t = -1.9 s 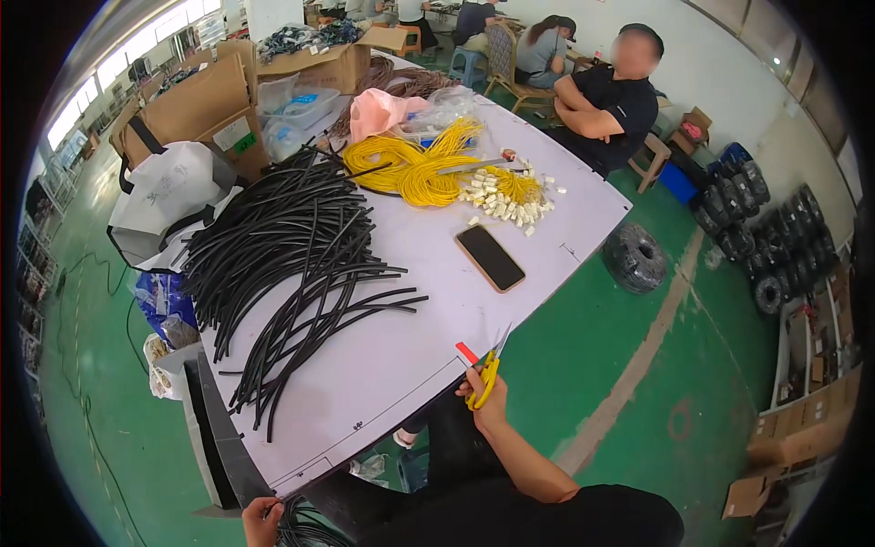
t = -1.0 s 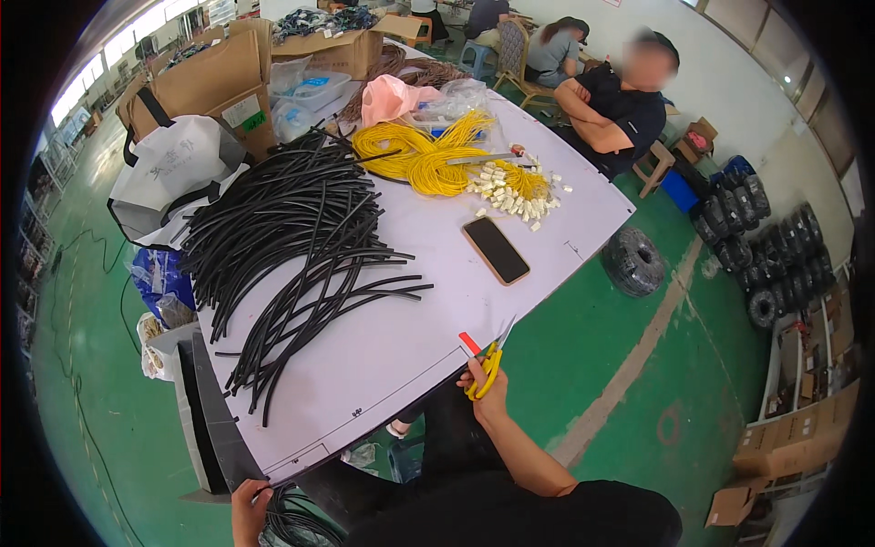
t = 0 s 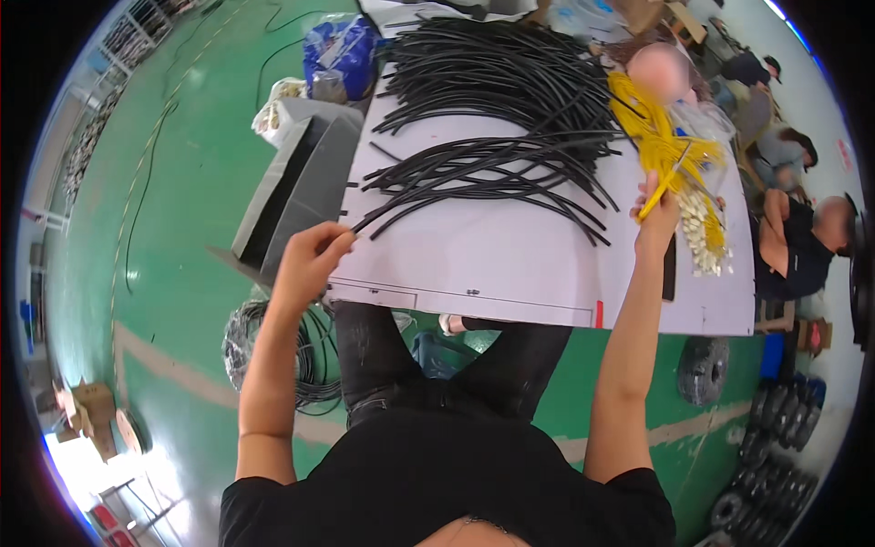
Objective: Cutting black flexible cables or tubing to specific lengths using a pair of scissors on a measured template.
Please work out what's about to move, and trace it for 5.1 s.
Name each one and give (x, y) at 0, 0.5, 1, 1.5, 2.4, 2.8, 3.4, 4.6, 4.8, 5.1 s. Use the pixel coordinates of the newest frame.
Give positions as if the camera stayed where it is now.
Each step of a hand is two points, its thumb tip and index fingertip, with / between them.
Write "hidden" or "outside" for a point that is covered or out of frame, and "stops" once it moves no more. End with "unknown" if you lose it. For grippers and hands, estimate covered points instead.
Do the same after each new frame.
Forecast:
yellow-handled scissors: (663, 186) (441, 274) (429, 262) (431, 250) (475, 290) (549, 285) (546, 291) (535, 286) (534, 287) (526, 291)
long black flexible tubing: (376, 213) (391, 207) (383, 211) (386, 207) (428, 300) (473, 292) (461, 306) (454, 305) stops
left hand: (346, 241)/(348, 244) (386, 216)/(387, 219) (384, 217)/(384, 222) (385, 212)/(387, 219) (418, 309)/(417, 280) (481, 375)/(100, 105) (517, 401)/(309, 117) (610, 477)/(687, 178) (608, 487)/(710, 231) (564, 505)/(665, 313)
right hand: (651, 184)/(643, 193) (432, 301)/(432, 288) (415, 294)/(422, 274) (423, 270)/(428, 273) (446, 301)/(446, 292) (526, 280)/(530, 281) (521, 285)/(525, 286) (507, 282)/(511, 282) stops

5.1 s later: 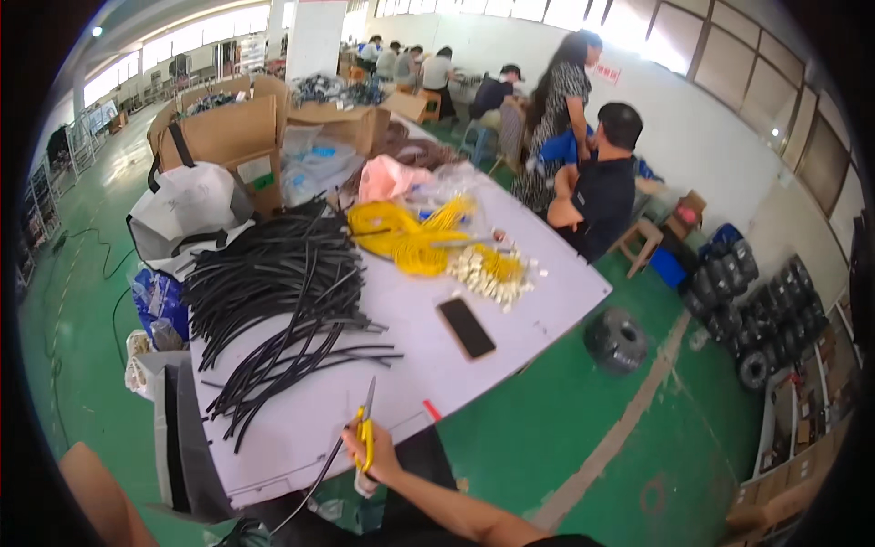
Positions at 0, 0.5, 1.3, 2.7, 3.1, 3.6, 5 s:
yellow-handled scissors: (365, 427) (366, 420) (368, 420) (359, 442) (360, 447) (368, 447) (364, 430)
left hand: (254, 528)/(195, 426) (279, 545)/(251, 451) outside/(226, 475) unknown
right hand: (344, 429)/(350, 431) (342, 429)/(348, 429) (343, 431)/(350, 430) (339, 450)/(345, 447) (341, 450)/(347, 447) (343, 454)/(350, 448) (346, 439)/(352, 437)

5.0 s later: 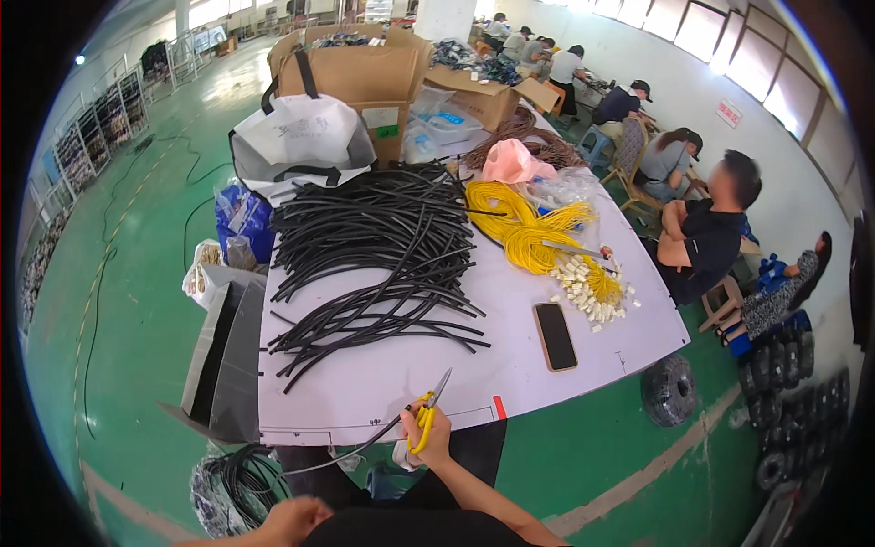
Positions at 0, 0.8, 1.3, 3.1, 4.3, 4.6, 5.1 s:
yellow-handled scissors: (427, 412) (420, 411) (405, 400) (399, 379) stops
long black flexible tubing: (362, 446) (363, 446) (354, 443) (380, 400) stops
bundle of short black tubes: hidden hidden hidden (428, 184) (417, 146) stops
left hand: (329, 521)/(326, 516) (323, 496)/(318, 492) (333, 492)/(324, 488) (437, 204)/(411, 174) (419, 166)/(406, 149) (414, 150)/(413, 149) (416, 154)/(423, 158)
right hand: (406, 414)/(412, 414) (399, 414)/(405, 418) (392, 409)/(399, 406) (387, 386)/(388, 385) stops

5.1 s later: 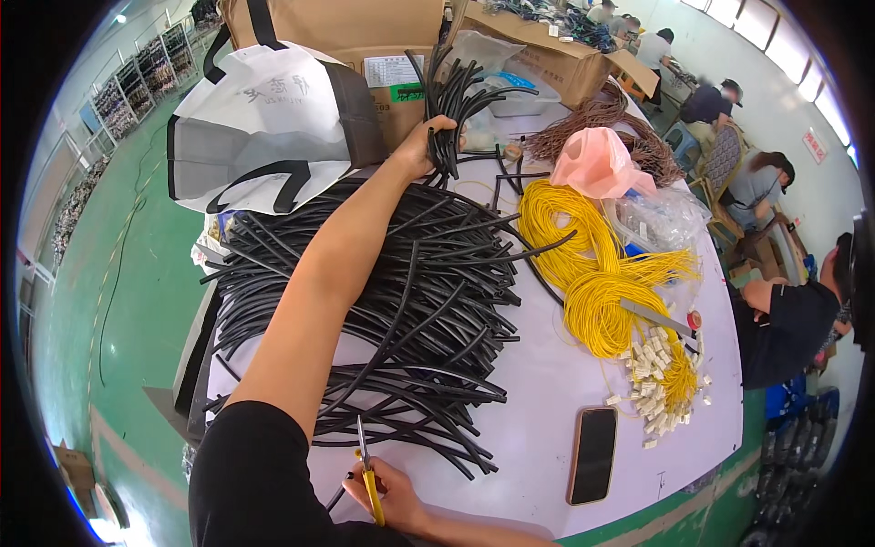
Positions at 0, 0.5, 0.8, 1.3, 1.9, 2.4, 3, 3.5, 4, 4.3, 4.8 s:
yellow-handled scissors: (368, 472) (364, 469) (364, 452) outside outside outside outside outside (511, 545) (514, 543) (567, 534)
long black flexible tubing: (335, 499) (328, 503) (321, 511) (296, 540) outside (363, 536) (364, 536) (346, 537) (321, 523) (324, 521) (293, 509)
bundle of short black tubes: (448, 112) (459, 150) (480, 188) (480, 188) hidden hidden hidden hidden hidden hidden hidden
left hand: (451, 124)/(462, 131) (449, 151)/(444, 115) (414, 275)/(444, 244) (301, 537)/(305, 526) outside (256, 519)/(254, 512) (253, 516)/(252, 510) (225, 511)/(225, 505) (217, 498)/(218, 488) (218, 496)/(221, 487) (196, 481)/(199, 478)
right hand: (346, 487)/(356, 480) (343, 485)/(352, 477) (349, 466)/(356, 462) outside outside (482, 540)/(482, 538) (481, 541)/(480, 541) (483, 542)/(485, 541) (507, 533)/(499, 539) (510, 531)/(502, 536) (561, 518)/(565, 508)

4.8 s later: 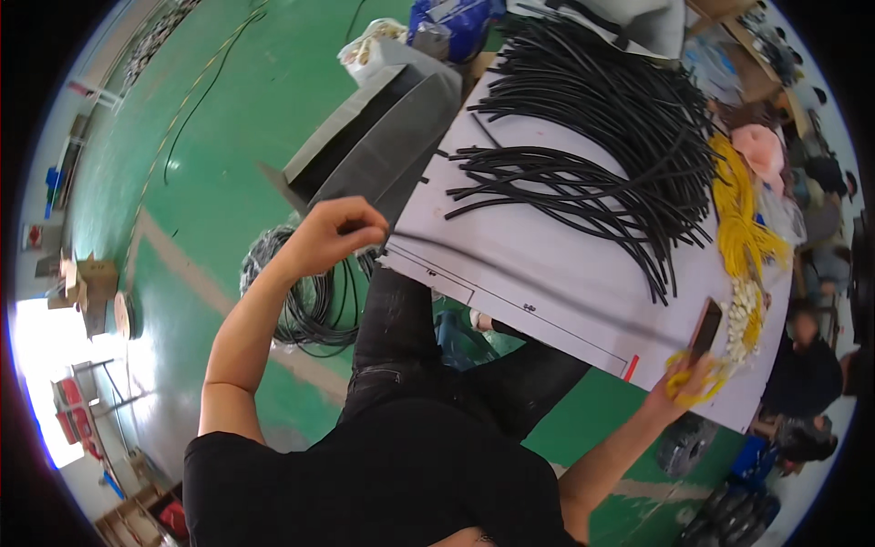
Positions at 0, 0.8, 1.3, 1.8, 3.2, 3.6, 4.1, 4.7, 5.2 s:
yellow-handled scissors: (703, 376) (506, 260) (502, 252) (545, 274) (613, 400) (616, 397) (614, 398) (685, 381) (519, 259)
long black flexible tubing: (526, 280) (488, 192) (484, 188) (496, 270) (521, 336) (517, 333) (506, 329) (535, 278) (485, 168)
left hand: (384, 232)/(385, 231) (483, 198)/(481, 201) (480, 197)/(478, 195) (485, 280)/(497, 260) (360, 263)/(360, 257) (353, 261)/(352, 255) (354, 264)/(357, 255) (385, 222)/(388, 220) (473, 173)/(471, 175)
right hand: (708, 356)/(706, 354) (493, 283)/(484, 274) (484, 265)/(485, 268) (502, 279)/(504, 273) (611, 384)/(606, 381) (613, 381)/(608, 380) (610, 385)/(608, 384) (692, 361)/(690, 359) (506, 276)/(503, 271)

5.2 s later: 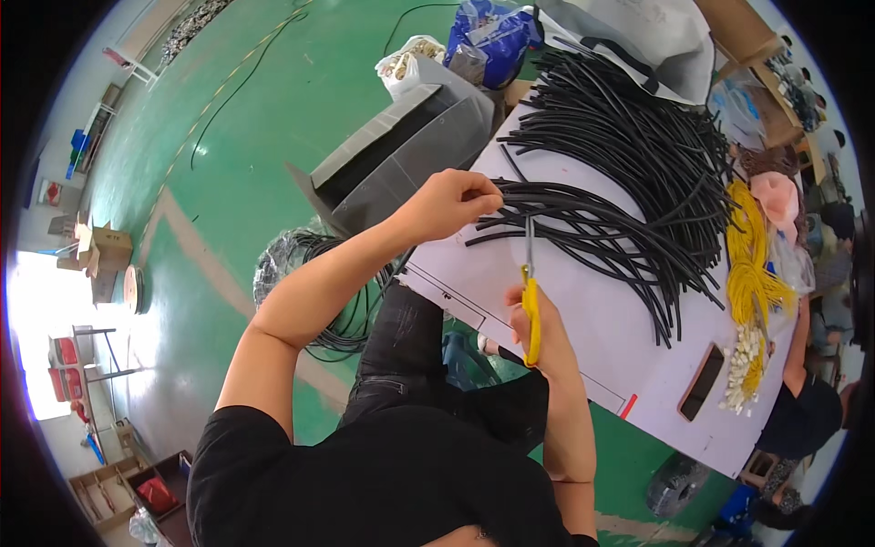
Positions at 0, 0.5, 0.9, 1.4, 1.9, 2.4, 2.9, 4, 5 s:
yellow-handled scissors: (530, 291) (513, 265) (511, 260) (555, 276) (613, 381) (611, 432) (612, 432) (610, 431) (622, 433)
long black flexible tubing: (506, 201) (500, 198) (496, 198) (496, 243) (520, 331) (519, 361) (521, 363) (501, 352) (500, 345)
left hand: (494, 205)/(492, 206) (497, 206)/(493, 208) (496, 208)/(491, 211) (490, 246)/(498, 242) (434, 314)/(436, 309) (376, 276)/(374, 272) (372, 273)/(372, 270) (373, 283)/(377, 277) (393, 280)/(398, 275)
right hand: (516, 307)/(514, 301) (493, 284)/(493, 277) (491, 281)/(495, 278) (519, 279)/(517, 273) (593, 364)/(592, 358) (607, 417)/(606, 415) (608, 416)/(604, 416) (612, 418)/(611, 419) (624, 419)/(616, 421)

